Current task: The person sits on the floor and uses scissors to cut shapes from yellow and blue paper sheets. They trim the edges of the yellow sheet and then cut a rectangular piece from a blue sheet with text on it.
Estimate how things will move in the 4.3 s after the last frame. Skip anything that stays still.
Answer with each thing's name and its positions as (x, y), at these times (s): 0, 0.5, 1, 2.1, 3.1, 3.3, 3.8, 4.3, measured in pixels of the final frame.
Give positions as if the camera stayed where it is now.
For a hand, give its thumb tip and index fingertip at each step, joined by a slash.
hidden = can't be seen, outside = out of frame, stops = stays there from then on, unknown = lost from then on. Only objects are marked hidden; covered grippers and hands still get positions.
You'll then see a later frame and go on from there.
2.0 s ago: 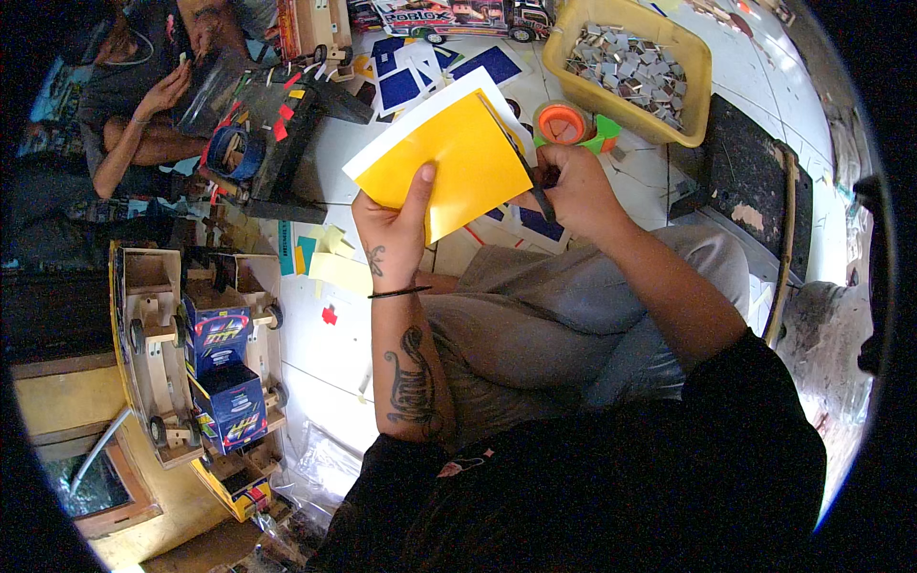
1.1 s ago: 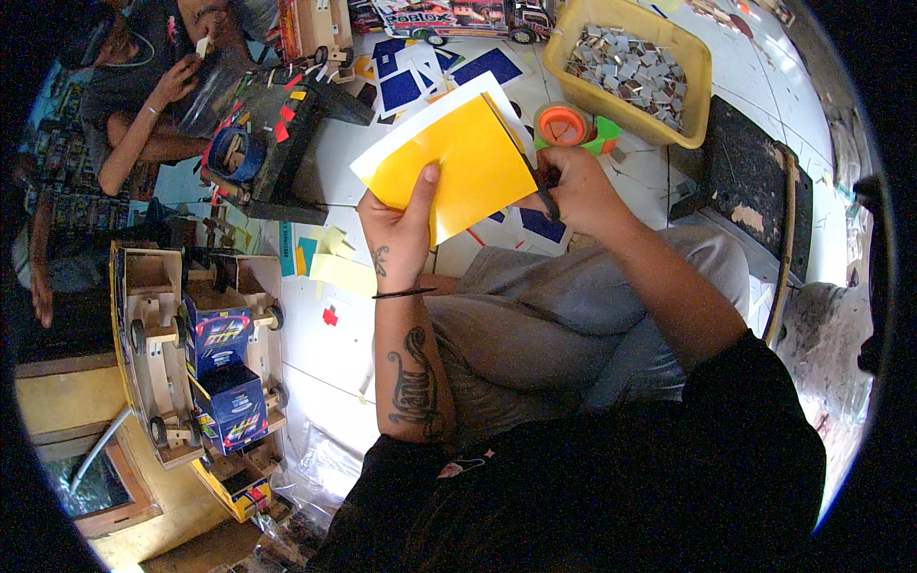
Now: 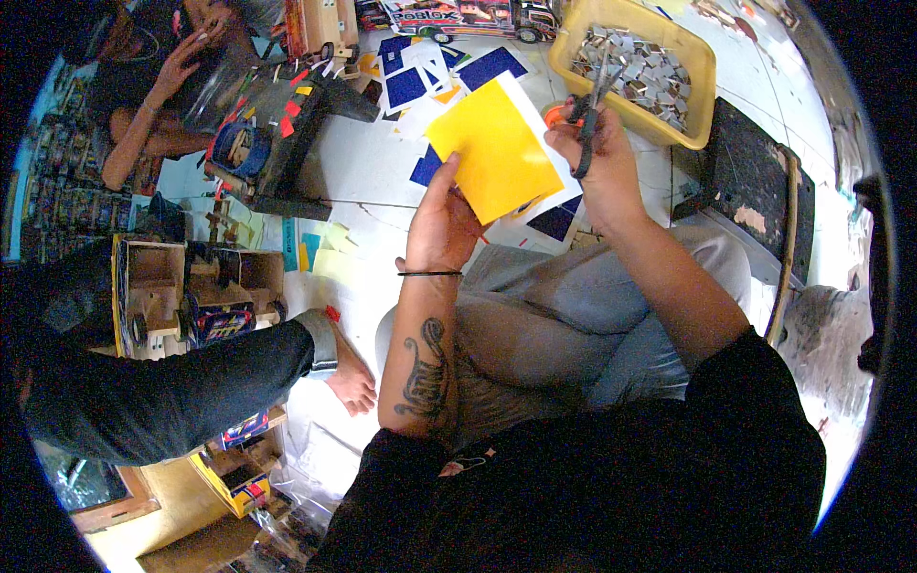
black-handled scissors: (592, 112) (555, 148) (503, 203) (501, 196) (505, 195) (504, 194) (509, 189) (515, 183)
yellow sticker sheet: (496, 149) (409, 149) (397, 152) (389, 150) (399, 154) (399, 154) (413, 153) (429, 155)
left hand: (450, 155)/(481, 150) (420, 156)/(416, 153) (389, 153)/(396, 148) (395, 160)/(390, 156) (409, 162)/(404, 157) (412, 162)/(406, 155) (430, 164)/(424, 159) (443, 165)/(438, 160)
right hand: (548, 136)/(564, 109) (525, 177)/(540, 156) (486, 244)/(522, 244) (489, 244)/(529, 213) (491, 239)/(532, 211) (491, 236)/(533, 211) (493, 227)/(533, 207) (492, 221)/(536, 201)

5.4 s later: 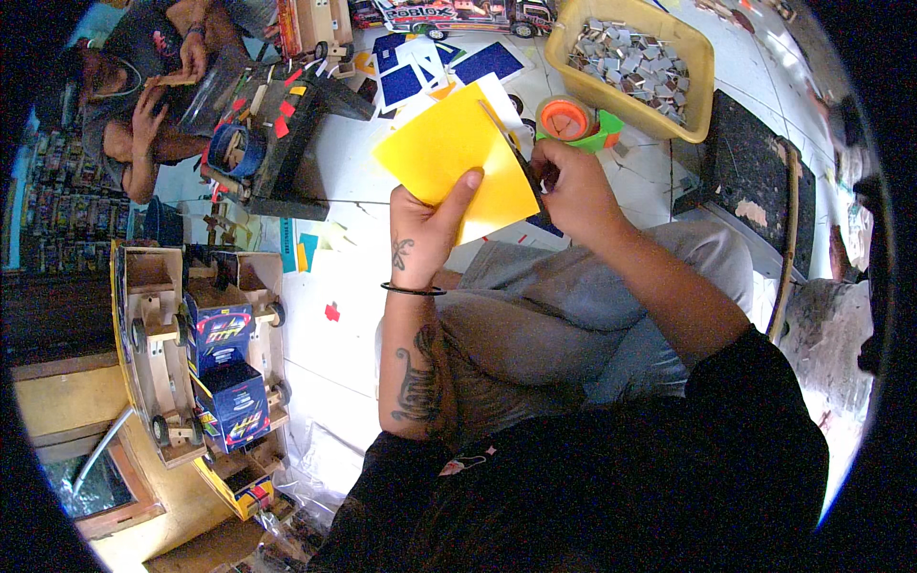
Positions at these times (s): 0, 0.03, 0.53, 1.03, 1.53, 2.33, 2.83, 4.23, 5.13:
black-handled scissors: (527, 168) (527, 168) (529, 155) (531, 155) (533, 153) (581, 108) (547, 141) (492, 209) (596, 103)
yellow sticker sheet: (458, 160) (460, 161) (468, 160) (471, 162) (478, 167) (504, 148) (500, 150) (478, 143) (502, 137)
left hand: (471, 176)/(469, 169) (472, 175)/(470, 168) (485, 176)/(482, 167) (489, 179)/(486, 168) (490, 177)/(491, 168) (456, 159)/(470, 158) (463, 164)/(475, 167) (461, 155)/(475, 173) (466, 157)/(469, 154)
right hand: (520, 197)/(533, 179) (522, 196)/(533, 178) (530, 186)/(534, 168) (529, 184)/(536, 169) (532, 174)/(538, 164) (553, 131)/(565, 95) (554, 141)/(565, 97) (514, 199)/(495, 168) (559, 114)/(575, 94)

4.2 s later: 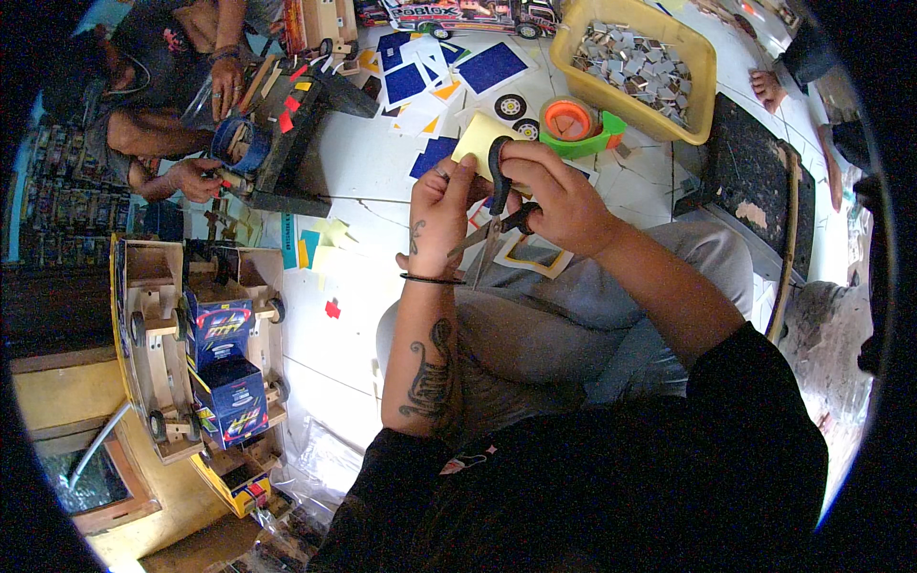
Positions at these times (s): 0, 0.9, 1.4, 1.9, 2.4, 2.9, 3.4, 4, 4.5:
black-handled scissors: (497, 212) (601, 109) (525, 179) (508, 189) stops
yellow sticker sheet: (484, 146) (507, 140) (427, 127) (454, 125) (451, 125) (449, 125) (439, 142) (457, 143) (461, 145)
left hand: (467, 157)/(481, 176) (471, 160)/(474, 157) (417, 155)/(424, 169) (436, 154)/(441, 166) (438, 154)/(442, 164) (432, 153)/(437, 171) (429, 152)/(432, 153) (445, 155)/(450, 165) (449, 155)/(453, 162)
right hand: (519, 203)/(501, 171) (565, 119)/(581, 99) (494, 197)/(522, 200) (493, 226)/(525, 214) (495, 222)/(531, 212) stops

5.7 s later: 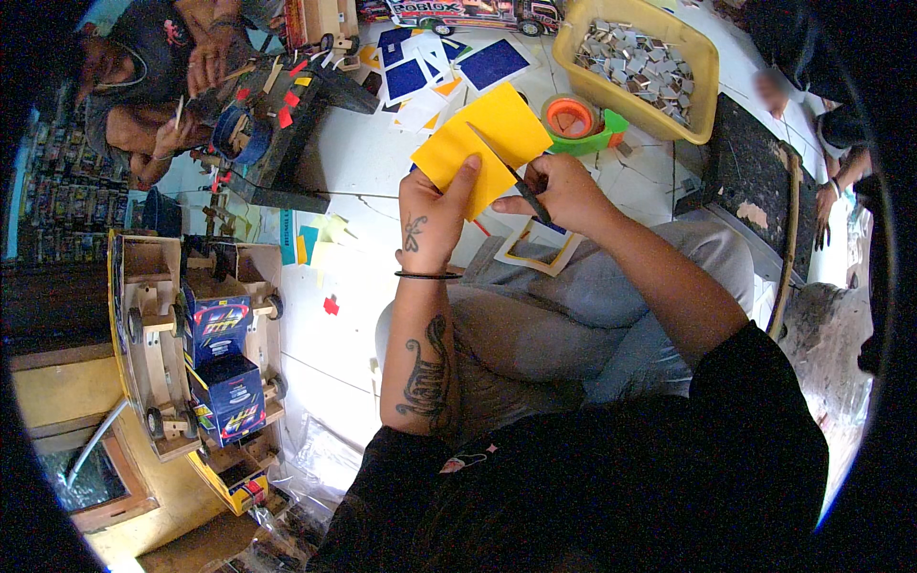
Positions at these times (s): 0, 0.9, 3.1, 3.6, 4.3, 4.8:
black-handled scissors: (519, 182) (521, 175) (518, 173) (527, 169) (659, 65) (648, 65)
yellow sticker sheet: (480, 149) (474, 170) hidden (426, 167) (488, 118) (520, 99)
right hand: (502, 215)/(530, 198) (505, 203)/(506, 162) (505, 203)/(515, 167) (506, 188)/(540, 179) (634, 54)/(629, 69) (624, 54)/(618, 72)

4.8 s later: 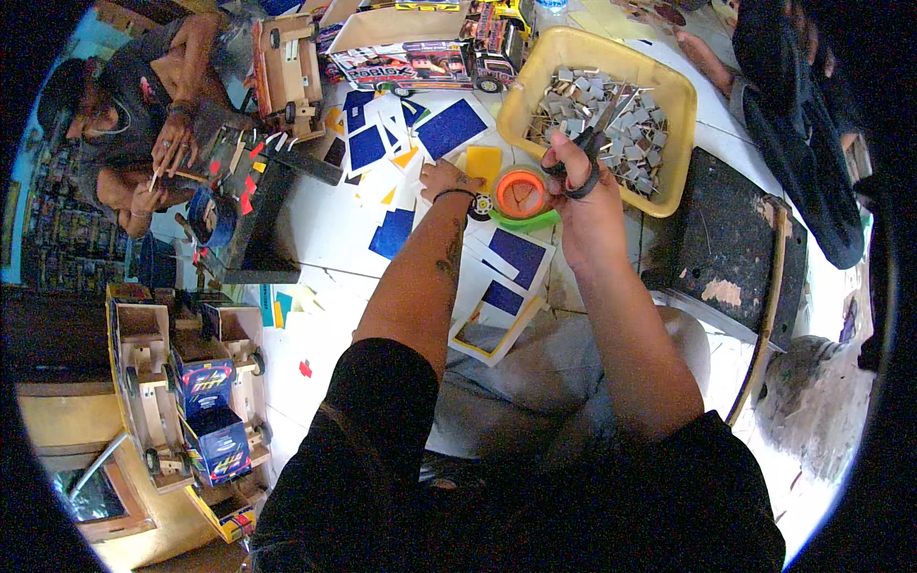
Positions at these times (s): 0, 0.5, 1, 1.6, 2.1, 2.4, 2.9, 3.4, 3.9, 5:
black-handled scissors: (590, 143) (587, 151) (582, 151) (585, 153) (574, 160) (575, 155) (572, 153) (564, 161) (562, 164) (550, 173)
yellow sticker sheet: (481, 163) (372, 149) (244, 164) (242, 174) (251, 160) (250, 159) (198, 161) (280, 324) stops
blue and white BISMILLAH sheet: (367, 140) (367, 140) (367, 140) (367, 140) (367, 140) (367, 140) (367, 140) (367, 140) (367, 140) (387, 157)
left hand: (481, 185)/(443, 168) (366, 161)/(366, 163) (219, 164)/(225, 160) (339, 203)/(306, 197) (269, 176)/(260, 176) (255, 175)/(253, 177) (196, 165)/(182, 161) (278, 332)/(279, 332) (353, 246)/(336, 231) (396, 173)/(364, 179)
right hand: (559, 136)/(555, 155) (566, 135)/(560, 150) (559, 140)/(556, 153) (562, 140)/(558, 157) (554, 146)/(549, 162) (556, 142)/(552, 157) (555, 145)/(550, 156) (544, 151)/(544, 164) (539, 153)/(537, 169) (530, 175)/(528, 192)

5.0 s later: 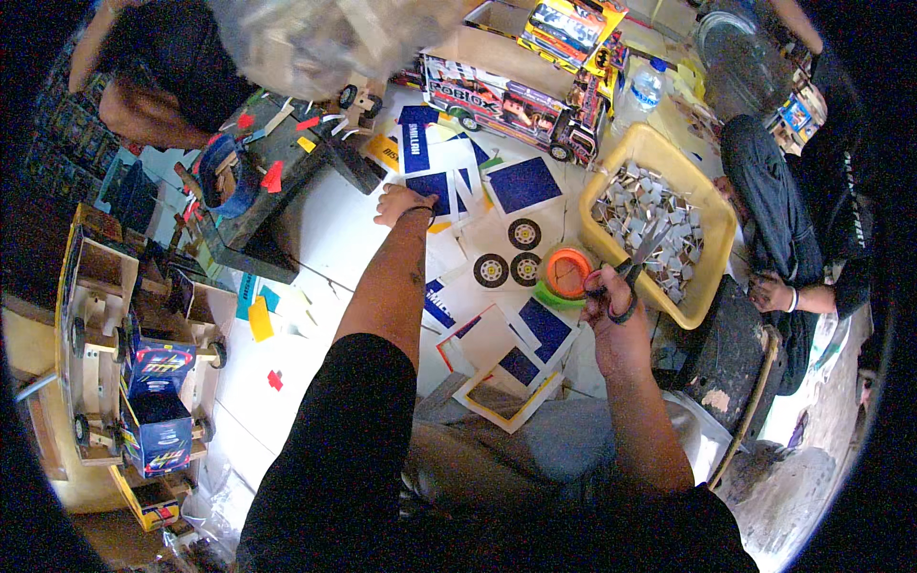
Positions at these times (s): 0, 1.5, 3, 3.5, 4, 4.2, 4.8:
black-handled scissors: (628, 272) (619, 320) (677, 294) (668, 296) (662, 292) (664, 295) (504, 374)
blue and white BISMILLAH sheet: (427, 183) (520, 319) (518, 272) (488, 273) (479, 262) (487, 270) (385, 236)
left hand: (429, 202)/(392, 196) (444, 314)/(334, 259) (489, 330)/(487, 299) (479, 319)/(487, 356) (478, 324)/(476, 354) (485, 329)/(482, 335) (392, 300)/(410, 313)
right hand: (612, 269)/(599, 282) (608, 337)/(628, 285) (636, 295)/(654, 259) (629, 298)/(650, 263) (625, 292)/(649, 260) (621, 297)/(643, 261) (477, 407)/(509, 386)

